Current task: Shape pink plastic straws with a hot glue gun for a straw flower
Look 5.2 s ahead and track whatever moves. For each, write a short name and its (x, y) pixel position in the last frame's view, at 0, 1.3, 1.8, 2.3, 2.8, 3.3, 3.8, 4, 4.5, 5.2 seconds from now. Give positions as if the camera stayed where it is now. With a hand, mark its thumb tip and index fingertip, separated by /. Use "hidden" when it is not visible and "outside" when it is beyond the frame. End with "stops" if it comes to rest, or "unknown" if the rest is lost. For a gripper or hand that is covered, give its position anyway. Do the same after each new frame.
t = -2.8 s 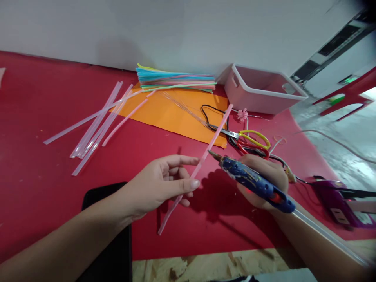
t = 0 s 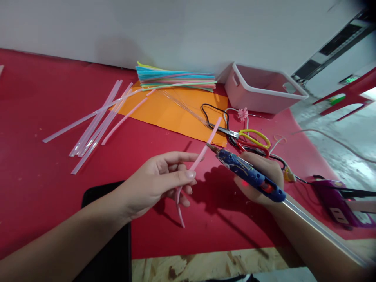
pink plastic straw: (191, 170) (181, 167) (181, 170) (190, 174) (191, 176) (191, 177) (191, 178) (189, 175) stops
blue hot glue gun: (247, 172) (256, 182) (250, 185) (242, 186) (241, 188) (241, 188) (242, 184) (239, 181) (236, 186) (237, 184)
left hand: (198, 175)/(201, 160) (182, 160)/(191, 153) (188, 160)/(190, 161) (198, 173)/(196, 171) (199, 175)/(195, 180) (200, 174)/(194, 179) (200, 175)/(193, 180) (197, 172)/(191, 177) (194, 176)/(188, 179) (190, 178)/(186, 183)
right hand: (235, 172)/(237, 173) (234, 177)/(238, 178) (231, 184)/(232, 180) (228, 186)/(228, 180) (227, 189)/(225, 182) (227, 186)/(227, 182) (228, 185)/(227, 180) (229, 180)/(227, 178) (226, 187)/(224, 181) (226, 183)/(226, 180)

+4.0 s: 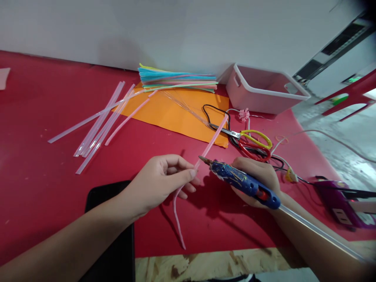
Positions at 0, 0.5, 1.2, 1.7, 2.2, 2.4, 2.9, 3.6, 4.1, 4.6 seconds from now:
blue hot glue gun: (241, 181) (238, 186) (239, 184) (242, 180) (237, 191) (238, 189) (238, 188) (240, 186) (251, 181) (239, 192)
left hand: (199, 172)/(193, 177) (196, 176)/(190, 179) (192, 178)/(189, 183) (192, 178)/(189, 183) (193, 177)/(189, 185) (194, 176)/(190, 184) (194, 176)/(191, 185) (193, 177)/(191, 183) (193, 176)/(191, 182) (194, 176)/(191, 187)
right hand: (231, 180)/(228, 178) (228, 187)/(226, 181) (228, 183)/(228, 180) (229, 183)/(229, 176) (228, 191)/(223, 182) (227, 188)/(224, 182) (228, 185)/(226, 182) (228, 180)/(228, 180) (233, 179)/(233, 176) (227, 187)/(224, 184)

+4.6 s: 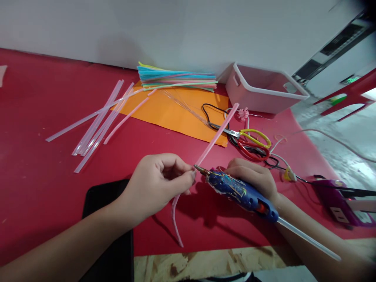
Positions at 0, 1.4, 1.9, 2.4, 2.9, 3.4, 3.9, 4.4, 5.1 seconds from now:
pink plastic straw: (191, 172) (194, 173) (194, 173) (193, 173) (192, 173) (191, 172) (175, 156) (218, 192) (210, 217)
blue hot glue gun: (238, 190) (239, 191) (241, 190) (242, 188) (242, 186) (243, 184) (216, 161) (213, 172) (213, 172)
left hand: (193, 175)/(190, 186) (195, 177)/(191, 187) (196, 177)/(191, 186) (195, 177)/(189, 185) (192, 175)/(188, 184) (193, 176)/(189, 183) (183, 146)/(178, 152) (242, 176)/(209, 177) (234, 215)/(215, 209)
right hand: (226, 186)/(223, 183) (229, 183)/(224, 182) (227, 184)/(224, 182) (228, 181)/(225, 179) (229, 180)/(226, 179) (227, 182)/(227, 177) (230, 172)/(221, 159) (243, 174)/(229, 167) (226, 217)/(224, 208)

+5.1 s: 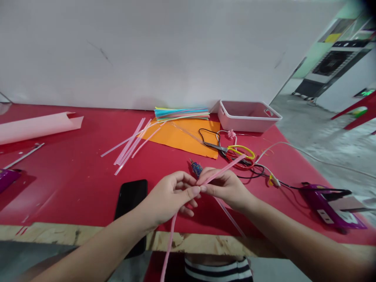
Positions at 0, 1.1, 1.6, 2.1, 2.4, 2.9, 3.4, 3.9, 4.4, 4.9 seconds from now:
pink plastic straw: (191, 190) (182, 175) (179, 174) (181, 181) (183, 184) (183, 185) (182, 184) stops
blue hot glue gun: (198, 171) (198, 171) (203, 176) (224, 174) (220, 186) (218, 186) (219, 183) stops
left hand: (203, 189)/(195, 188) (187, 174)/(185, 182) (184, 169)/(178, 175) (189, 176)/(182, 177) (190, 178)/(186, 177) (190, 182)/(186, 180) (189, 182)/(187, 178) (189, 183)/(187, 175) stops
right hand: (199, 189)/(199, 186) (213, 163)/(215, 171) (225, 184)/(207, 171) (218, 183)/(212, 176) (217, 193)/(209, 183) (215, 193)/(208, 184) (216, 190)/(210, 182) (217, 185)/(212, 181) (215, 189)/(211, 185) (218, 187)/(211, 181)

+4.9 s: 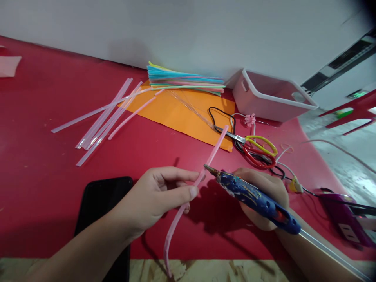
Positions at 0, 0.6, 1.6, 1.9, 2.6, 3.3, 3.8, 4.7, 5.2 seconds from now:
blue hot glue gun: (254, 199) (250, 199) (248, 201) (248, 198) (249, 197) (250, 195) (250, 192) (253, 190) (254, 200)
left hand: (206, 193)/(205, 179) (201, 188)/(200, 178) (207, 190)/(202, 183) (203, 188)/(199, 178) (202, 190)/(202, 175) (200, 192)/(202, 172) (202, 198)/(205, 173) (203, 203)/(206, 174) (202, 192)/(202, 175)
right hand: (238, 196)/(232, 189) (235, 199)/(228, 189) (235, 203)/(230, 191) (236, 198)/(228, 188) (238, 197)/(230, 187) (237, 194)/(233, 186) (238, 191)/(233, 184) (241, 187)/(237, 184) (236, 194)/(233, 189)

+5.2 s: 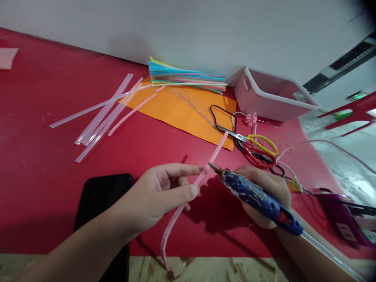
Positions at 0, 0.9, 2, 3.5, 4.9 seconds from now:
blue hot glue gun: (257, 199) (254, 198) (254, 200) (252, 206) (253, 196)
left hand: (203, 190)/(204, 173) (205, 195)/(206, 175) (203, 192)/(206, 168) (205, 192)/(206, 174) (195, 195)/(205, 172)

